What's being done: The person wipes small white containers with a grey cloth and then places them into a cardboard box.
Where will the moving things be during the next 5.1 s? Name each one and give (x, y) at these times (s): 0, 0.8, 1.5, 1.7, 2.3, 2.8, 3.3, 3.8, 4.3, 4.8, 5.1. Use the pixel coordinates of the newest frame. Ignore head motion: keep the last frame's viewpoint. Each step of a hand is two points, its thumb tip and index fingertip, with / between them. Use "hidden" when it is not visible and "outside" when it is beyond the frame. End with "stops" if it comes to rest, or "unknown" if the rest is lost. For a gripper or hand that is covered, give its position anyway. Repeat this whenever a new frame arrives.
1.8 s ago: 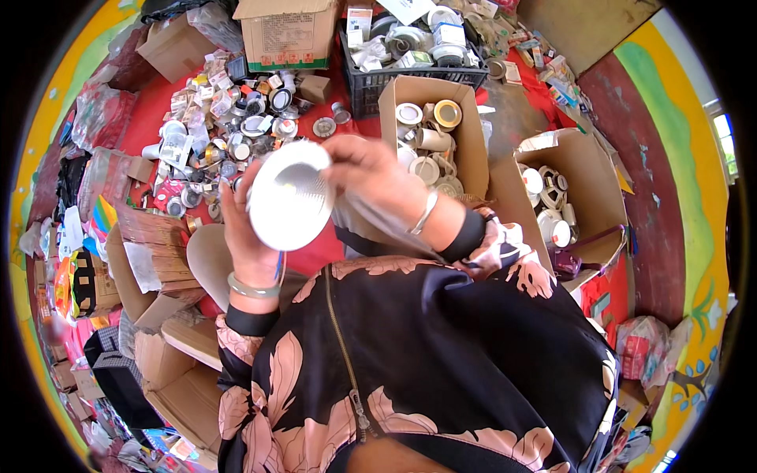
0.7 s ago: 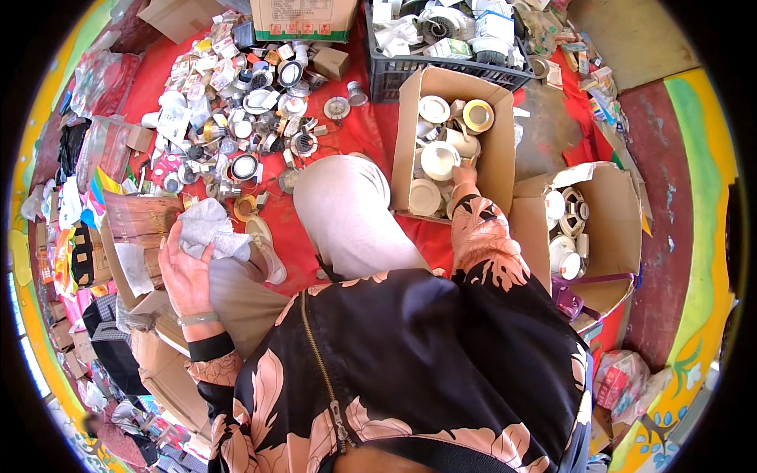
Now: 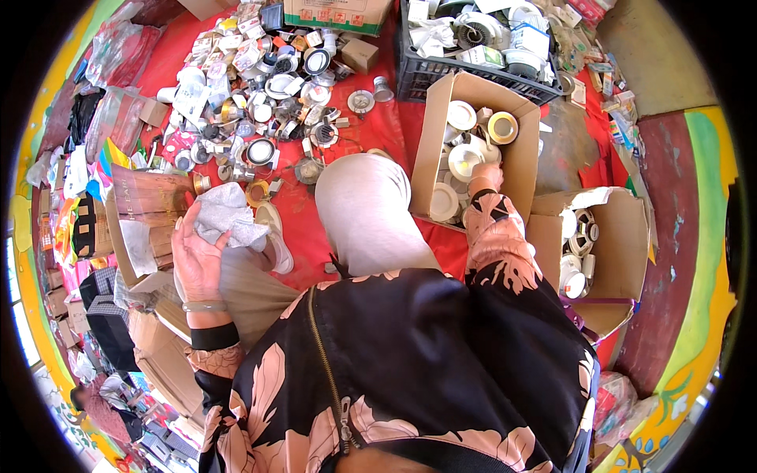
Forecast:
grey cloth: (229, 215) (278, 229) (286, 183) (272, 200) (265, 162) (284, 159) (277, 155) (252, 192) (296, 118) (291, 121) (320, 62)
white round downlight with spring clips: (282, 86) (282, 86) (282, 86) (282, 86) (282, 86) (282, 86) (282, 86) (282, 86) (282, 86) (261, 104) (238, 86)
left hand: (175, 223)/(190, 205) (253, 220)/(250, 195) (276, 201)/(277, 202) (269, 173)/(270, 175) (212, 149)/(202, 164) (192, 148)/(190, 150) (212, 145)/(215, 140) (273, 126)/(273, 129) (279, 119)/(278, 121) (267, 111)/(265, 116) (234, 107)/(236, 109)
right hand: (481, 168)/(488, 167) (285, 239)/(252, 191) (285, 182)/(258, 170) (283, 189)/(250, 187) (277, 175)/(250, 154) (299, 158)/(275, 137) (286, 148)/(258, 118) (276, 191)/(228, 180) (307, 139)/(275, 110) (310, 126)/(278, 92) (327, 53)/(333, 15)

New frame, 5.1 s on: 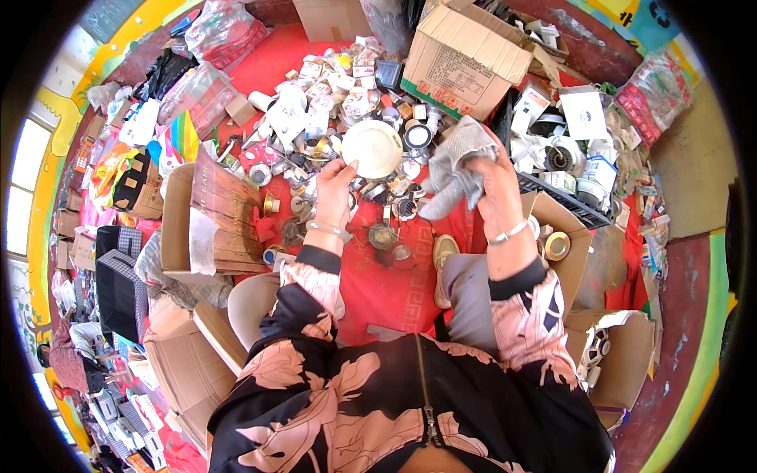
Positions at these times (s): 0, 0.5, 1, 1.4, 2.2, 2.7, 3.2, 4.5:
grey cloth: (457, 166) (396, 159) (393, 147) (332, 161) (303, 226) (291, 211) (332, 158) (308, 225)
white round downlight with spring clips: (371, 149) (359, 165) (318, 172) (321, 181) (314, 172) (316, 169) (327, 196) (305, 175)
left hand: (354, 164)/(355, 166) (341, 180)/(333, 163) (291, 174)/(322, 142) (290, 160)/(325, 143) (282, 164)/(322, 155) (287, 171)/(320, 159) (306, 162)/(330, 151) (276, 164)/(306, 152)
right hand: (468, 162)/(477, 125) (401, 138)/(411, 113) (404, 123)/(412, 91) (348, 167)/(323, 142) (329, 221)/(297, 224) (322, 209)/(288, 197) (357, 170)/(334, 147) (331, 219)/(303, 226)

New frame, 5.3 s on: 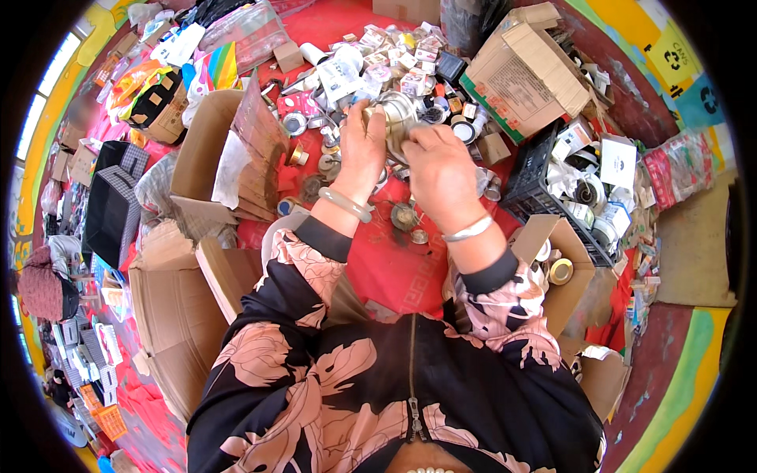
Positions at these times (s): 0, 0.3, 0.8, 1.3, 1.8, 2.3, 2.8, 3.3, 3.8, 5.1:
grey cloth: (461, 156) (486, 151) (490, 160) (454, 136) (459, 137) (464, 145) (451, 161) (428, 195) (421, 196) (452, 137)
white round downlight with spring clips: (393, 122) (382, 105) (400, 117) (418, 133) (421, 134) (420, 140) (413, 137) (422, 142) (415, 140) (416, 133)
left hand: (379, 111)/(367, 105) (383, 112)/(352, 82) (410, 136)/(398, 99) (429, 157)/(426, 122) (435, 167)/(406, 98) (428, 170)/(398, 106) (422, 162)/(390, 105) (431, 170)/(407, 102) (428, 168)/(402, 97) (436, 164)/(402, 100)
right hand: (420, 158)/(409, 148) (504, 127)/(491, 133) (508, 121)/(512, 120) (447, 151)/(449, 139) (456, 145)/(456, 133) (451, 156)/(446, 130) (464, 143)/(457, 126) (450, 135)/(453, 125) (442, 140)/(438, 131) (446, 128)/(453, 119)

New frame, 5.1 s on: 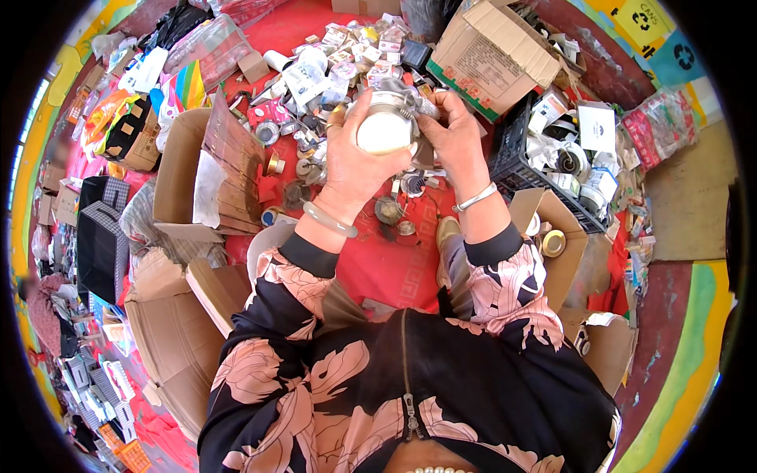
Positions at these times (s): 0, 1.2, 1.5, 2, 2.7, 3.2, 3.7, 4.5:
grey cloth: (423, 124) (454, 122) (477, 109) (427, 124) (427, 148) (425, 172) (423, 124) (430, 147)
white round downlight with spring clips: (386, 125) (390, 135) (409, 183) (403, 172) (408, 174) (401, 176) (409, 161) (407, 168)
left hand: (410, 154)/(367, 93) (403, 171)/(352, 85) (419, 228)/(368, 107) (402, 203)/(395, 119) (409, 200)/(410, 126) (399, 204)/(405, 132) (413, 193)/(386, 109) (411, 188)/(396, 138)
right hand: (416, 116)/(423, 105) (486, 98)/(485, 96) (498, 102)/(495, 92) (436, 135)/(435, 125) (427, 159)/(415, 144) (426, 170)/(421, 161) (425, 133)/(432, 139) (429, 146)/(438, 141)

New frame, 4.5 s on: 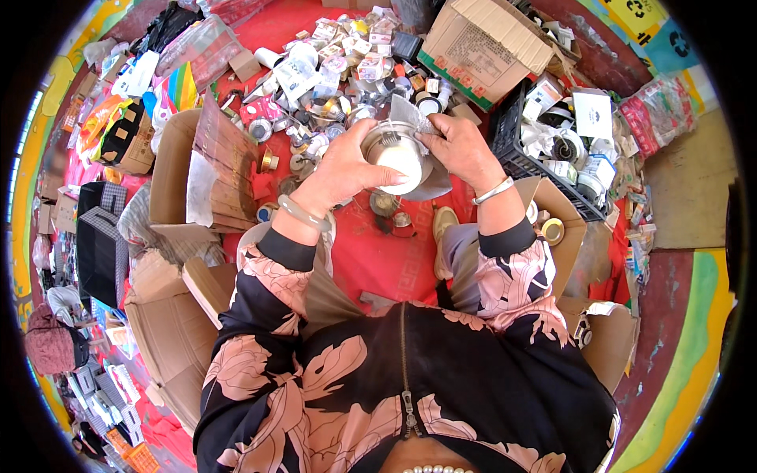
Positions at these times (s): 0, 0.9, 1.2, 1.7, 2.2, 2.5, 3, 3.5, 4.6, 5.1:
grey cloth: (420, 136) (381, 176) (417, 115) (412, 177) (399, 171) (407, 169) (447, 134) (404, 227) (429, 133) (432, 129)
white round downlight with spring clips: (396, 158) (369, 113) (386, 140) (412, 128) (386, 121) (390, 120) (387, 141) (405, 189) (394, 159) (397, 162)
left hand: (401, 178)/(385, 129) (372, 120)/(348, 93) (392, 158)/(376, 117) (366, 121)/(339, 97) (384, 131)/(381, 107) (396, 140)/(386, 104) (394, 163)/(384, 123) (403, 208)/(408, 161) (394, 177)/(383, 142) (390, 182)/(394, 136)
right hand: (419, 135)/(428, 130) (401, 136)/(399, 137) (414, 119)/(412, 117) (443, 104)/(437, 103) (422, 119)/(417, 107) (428, 114)/(425, 105) (455, 106)/(451, 108) (403, 158)/(403, 149) (427, 151)/(415, 137) (418, 139)/(418, 130)

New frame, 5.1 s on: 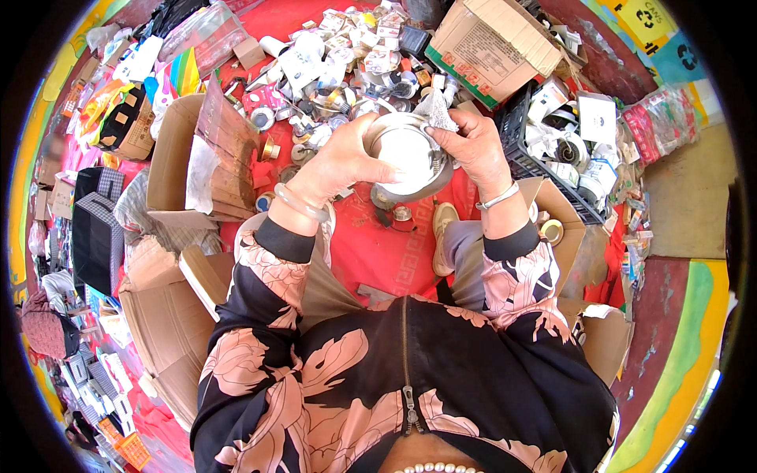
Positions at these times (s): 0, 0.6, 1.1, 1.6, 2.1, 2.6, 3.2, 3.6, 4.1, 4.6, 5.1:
grey cloth: (440, 124) (437, 194) (465, 111) (473, 122) (457, 138) (434, 161) (399, 169) (406, 175) hidden hidden hidden
white round downlight with spring clips: (405, 155) (413, 173) (390, 126) (372, 177) (403, 129) (404, 128) (390, 123) (393, 134) (396, 138) (400, 152) (404, 147)
crumpled white wipe: hidden hidden hidden hidden (539, 137) (539, 137) (539, 137) (535, 107) (407, 98) (392, 128) (443, 121)
left hand: (397, 175)/(402, 129) (407, 193)/(409, 150) (399, 158)/(377, 103) (397, 227)/(332, 134) (373, 136)/(388, 109) (402, 146)/(388, 102) (400, 147)/(373, 104) (406, 161)/(377, 115) (417, 165)/(395, 111) (419, 184)/(410, 145) (411, 174)/(396, 120)
right hand: (427, 133)/(426, 124) (409, 141)/(412, 136) (490, 97)/(482, 92) (500, 95)/(491, 86) (403, 133)/(399, 116) (549, 141)/(569, 136) (543, 142)/(553, 140) (543, 114)/(540, 111) (440, 119)/(436, 112) (418, 142)/(411, 129) (456, 126)/(457, 114)

